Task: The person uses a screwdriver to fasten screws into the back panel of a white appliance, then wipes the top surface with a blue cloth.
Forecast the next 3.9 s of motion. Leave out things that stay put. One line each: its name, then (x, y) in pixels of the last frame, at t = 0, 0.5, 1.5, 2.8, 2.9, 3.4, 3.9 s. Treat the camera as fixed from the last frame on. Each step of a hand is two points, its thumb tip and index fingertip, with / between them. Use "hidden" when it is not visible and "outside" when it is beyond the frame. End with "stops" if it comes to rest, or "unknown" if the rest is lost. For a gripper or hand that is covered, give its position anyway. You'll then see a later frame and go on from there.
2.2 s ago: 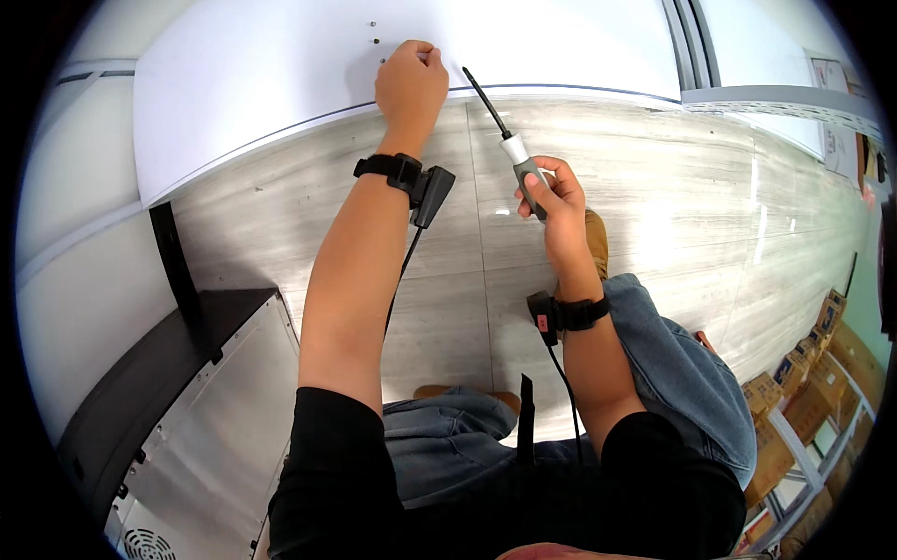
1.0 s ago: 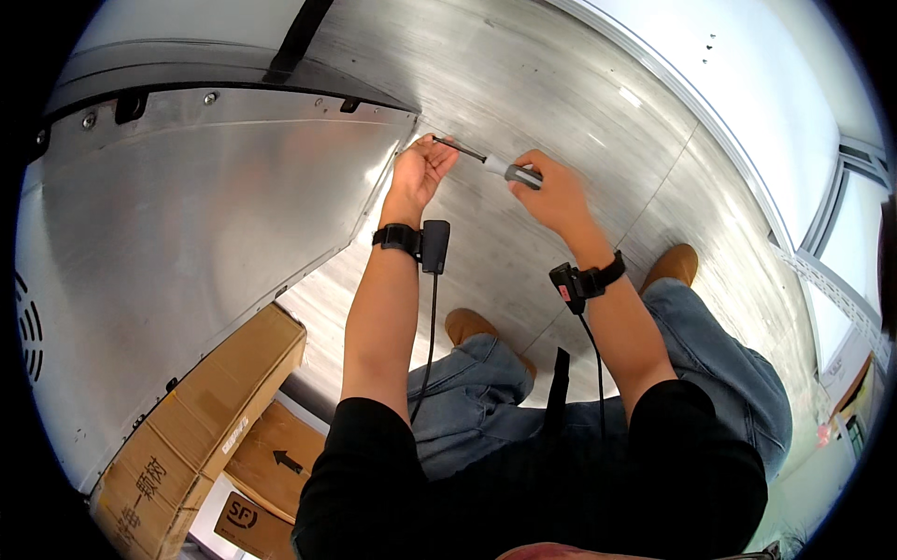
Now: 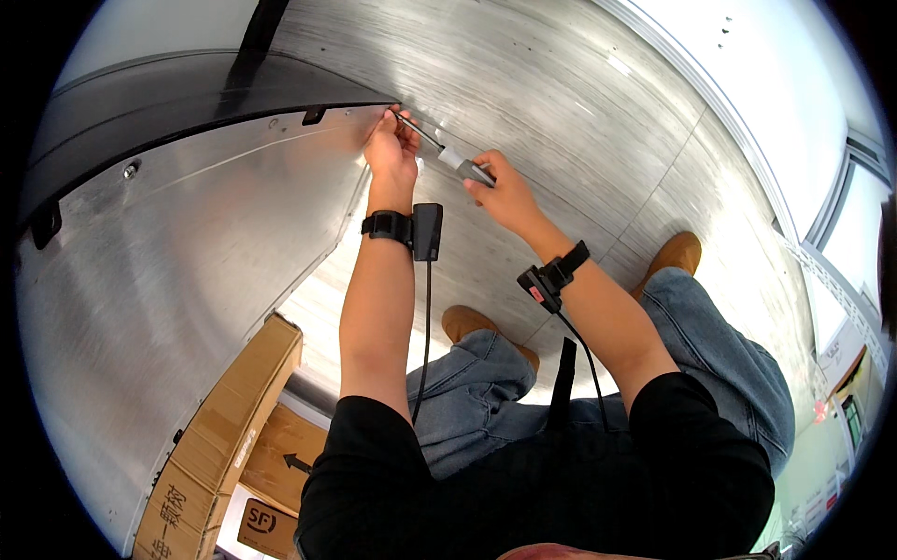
gray and white screwdriver: (450, 157) (453, 152) (452, 147) (452, 142) (451, 143) (447, 146) (491, 144)
left hand: (386, 112)/(398, 107) (387, 114)/(397, 108) (386, 115)/(394, 108) (386, 114)/(395, 107) (386, 113)/(396, 107) (386, 113)/(396, 106) (414, 107)/(420, 100)
right hand: (468, 182)/(477, 165) (475, 177)/(482, 164) (498, 151)/(494, 160) (481, 157)/(491, 159) (478, 160)/(491, 159) (470, 173)/(487, 162) (516, 170)/(520, 164)

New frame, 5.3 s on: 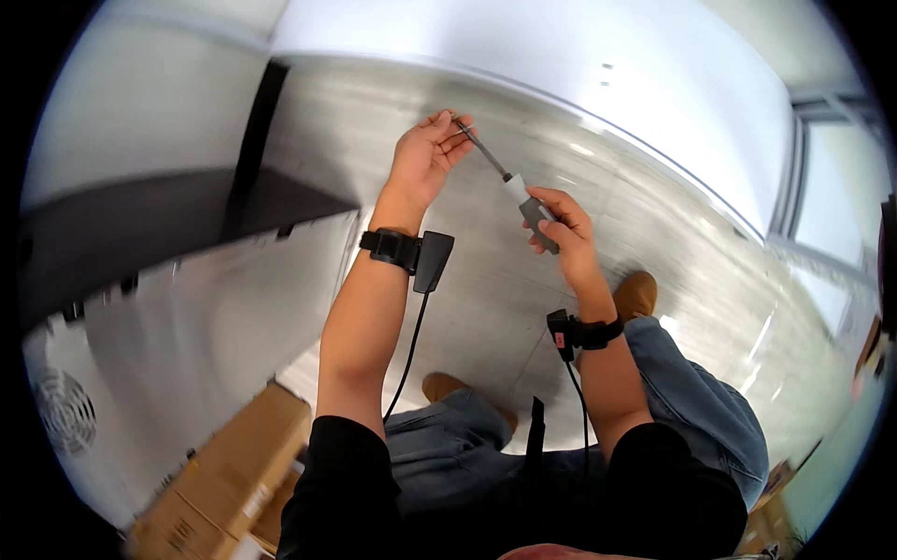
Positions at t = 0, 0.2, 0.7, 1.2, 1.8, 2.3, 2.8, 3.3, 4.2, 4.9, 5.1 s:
gray and white screwdriver: (516, 188) (440, 229) (369, 340) (341, 378) (315, 407) (304, 414) (302, 421) stops
small screw: (453, 116) (356, 196) (319, 351) (287, 379) (253, 391) (240, 391) (239, 391) (236, 394) stops
left hand: (446, 116)/(455, 116) (355, 193)/(365, 187) (320, 349)/(324, 341) (290, 376)/(292, 366) (256, 385)/(260, 371) (247, 380)/(251, 371) stops
right hand: (546, 222)/(531, 190) (482, 245)/(457, 224) (399, 335)/(377, 331) (368, 389)/(354, 366) (341, 423)/(326, 402) (327, 433)/(318, 408) (326, 439)/(316, 416) (325, 438)/(313, 414) (320, 435)/(323, 426) (316, 426)/(327, 429) (318, 430)/(327, 434)

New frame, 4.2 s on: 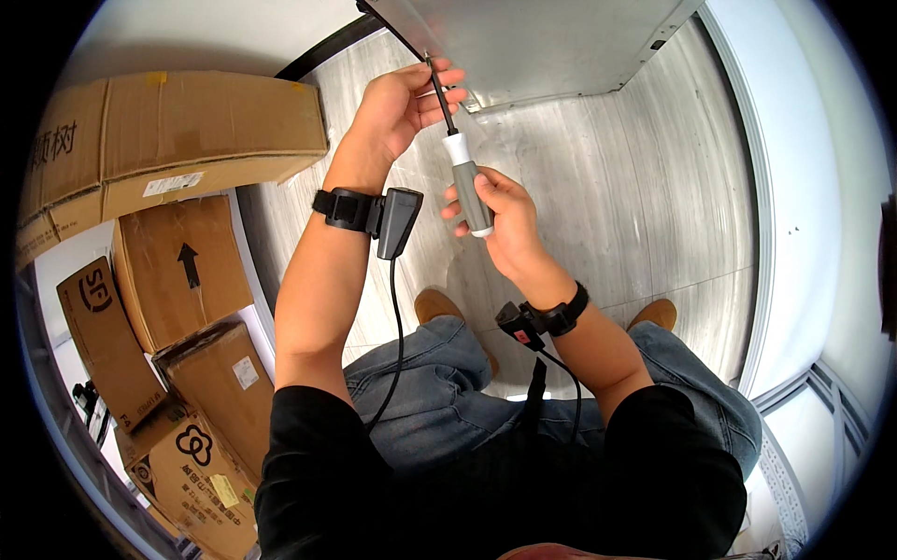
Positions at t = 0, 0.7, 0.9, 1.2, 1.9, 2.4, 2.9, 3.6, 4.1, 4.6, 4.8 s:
gray and white screwdriver: (457, 148) (463, 146) (455, 148) (464, 146) (470, 144) (474, 143) (483, 140) (505, 149) (853, 206) (796, 282) (786, 288)
left hand: (424, 66)/(445, 65) (436, 64)/(452, 65) (436, 67)/(449, 67) (434, 65)/(451, 61) (447, 66)/(457, 60) (447, 62)/(459, 62) (443, 57)/(466, 58) (458, 61)/(476, 61) (663, 83)/(668, 85) (777, 226)/(776, 213) (775, 226)/(776, 216)
right hand: (472, 177)/(461, 173) (485, 167)/(468, 179) (478, 171)/(462, 182) (493, 161)/(475, 172) (472, 191)/(490, 172) (500, 166)/(480, 185) (498, 169)/(491, 177) (511, 189)/(517, 198) (870, 238)/(855, 228) (796, 303)/(792, 294) (785, 307)/(782, 298)

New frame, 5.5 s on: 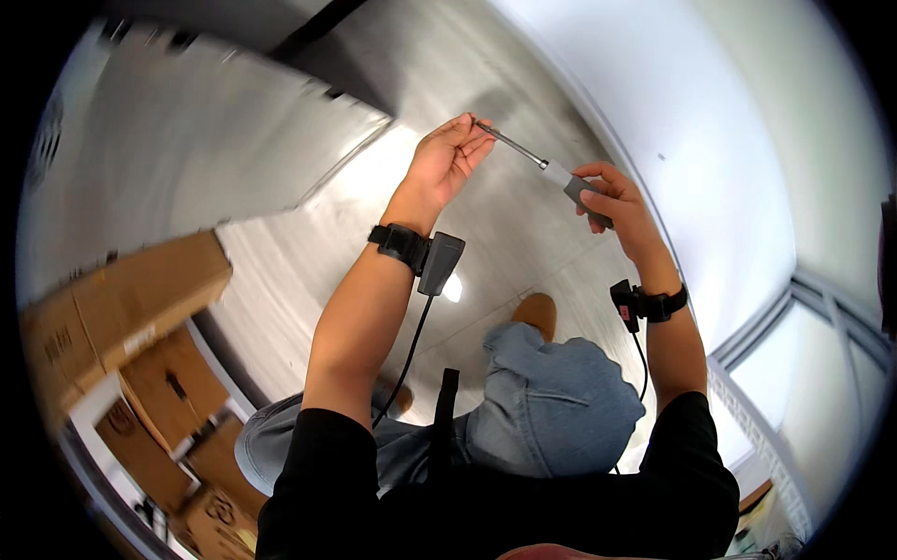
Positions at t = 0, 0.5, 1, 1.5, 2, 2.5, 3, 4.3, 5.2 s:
gray and white screwdriver: (556, 174) (473, 273) (396, 302) (359, 296) (351, 297) (349, 296) stops
small screw: (475, 122) (378, 255) (340, 256) (310, 240) (305, 238) stops
left hand: (462, 114)/(472, 117) (371, 232)/(386, 226) (344, 233)/(354, 230) (312, 229)/(325, 219) stops
right hand: (581, 188)/(574, 176) (510, 281)/(507, 269) (419, 323)/(433, 300) (369, 318)/(376, 305) (360, 319)/(365, 310) (356, 317)/(362, 309) (351, 320)/(364, 309) (366, 309)/(363, 315) (365, 306)/(355, 316)

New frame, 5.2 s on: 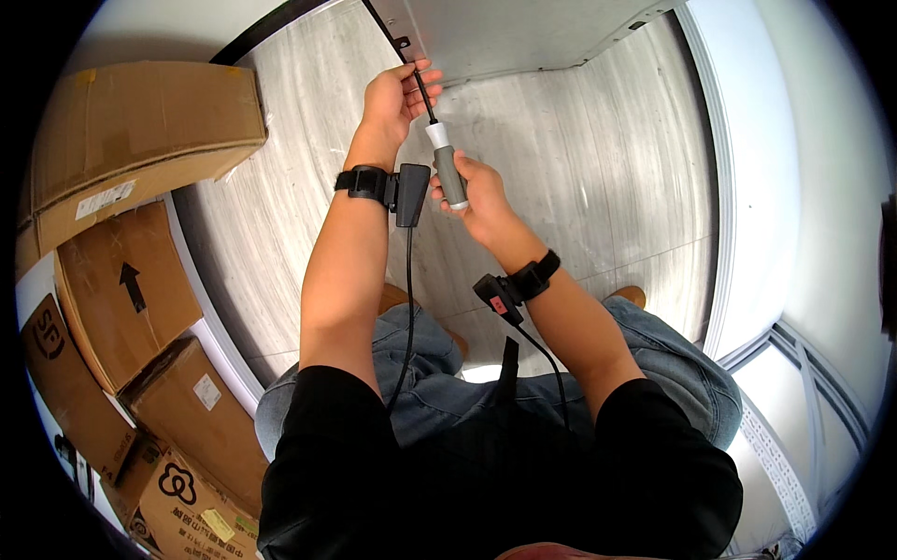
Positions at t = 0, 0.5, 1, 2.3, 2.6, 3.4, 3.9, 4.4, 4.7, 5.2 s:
gray and white screwdriver: (437, 134) (440, 139) (646, 121) (760, 230) (769, 224) (633, 186) (547, 192) (547, 183) stops
small screw: hidden hidden hidden (731, 163) (728, 151) (559, 120) (527, 114) (534, 102) stops
left hand: (410, 67)/(428, 63) (405, 65)/(425, 62) (576, 77)/(590, 85) (732, 160)/(728, 165) (729, 145)/(727, 149) (556, 116)/(562, 115) (525, 110)/(532, 111) (533, 98)/(538, 100) stops
right hand: (459, 150)/(438, 166) (464, 156)/(441, 172) (678, 126)/(665, 149) (769, 240)/(758, 246) (779, 236)/(770, 244) (643, 206)/(648, 200) (554, 213)/(545, 213) (554, 206)/(543, 203) (556, 204)/(545, 202) (561, 199)/(547, 201)

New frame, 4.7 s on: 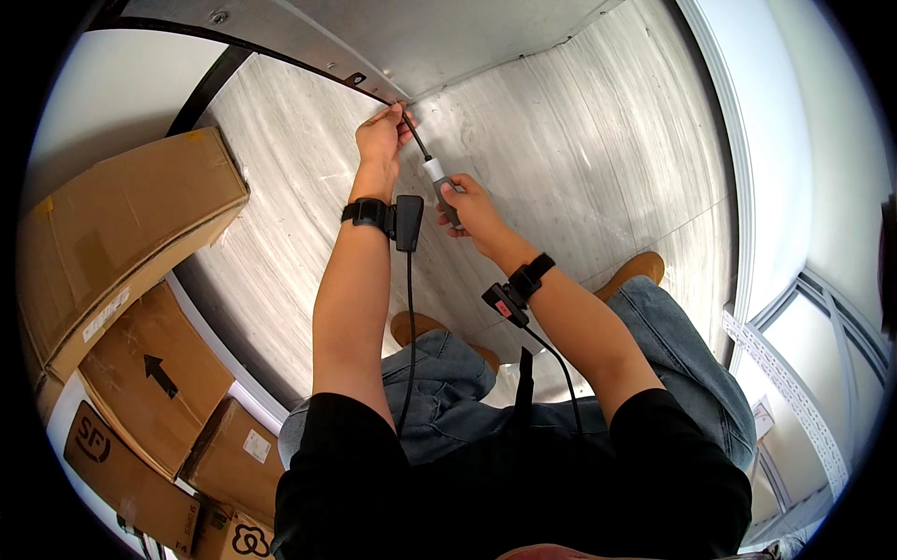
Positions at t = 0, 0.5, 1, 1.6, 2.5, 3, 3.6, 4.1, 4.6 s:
gray and white screwdriver: (433, 168) (433, 167) (428, 166) (430, 163) (427, 164) (429, 162) (431, 158) (439, 172) (506, 137)
left hand: (396, 106)/(405, 105) (394, 108)/(404, 106) (395, 119)/(403, 107) (396, 118)/(402, 107) (399, 116)/(402, 106) (400, 115)/(404, 105) (391, 105)/(403, 102) (393, 106)/(404, 105) (476, 96)/(478, 91)
right hand: (444, 186)/(441, 187) (449, 180)/(448, 185) (448, 183)/(444, 191) (453, 178)/(444, 197) (441, 179)/(440, 195) (439, 174)/(441, 189) (457, 169)/(445, 190) (465, 178)/(455, 203) (537, 149)/(520, 169)

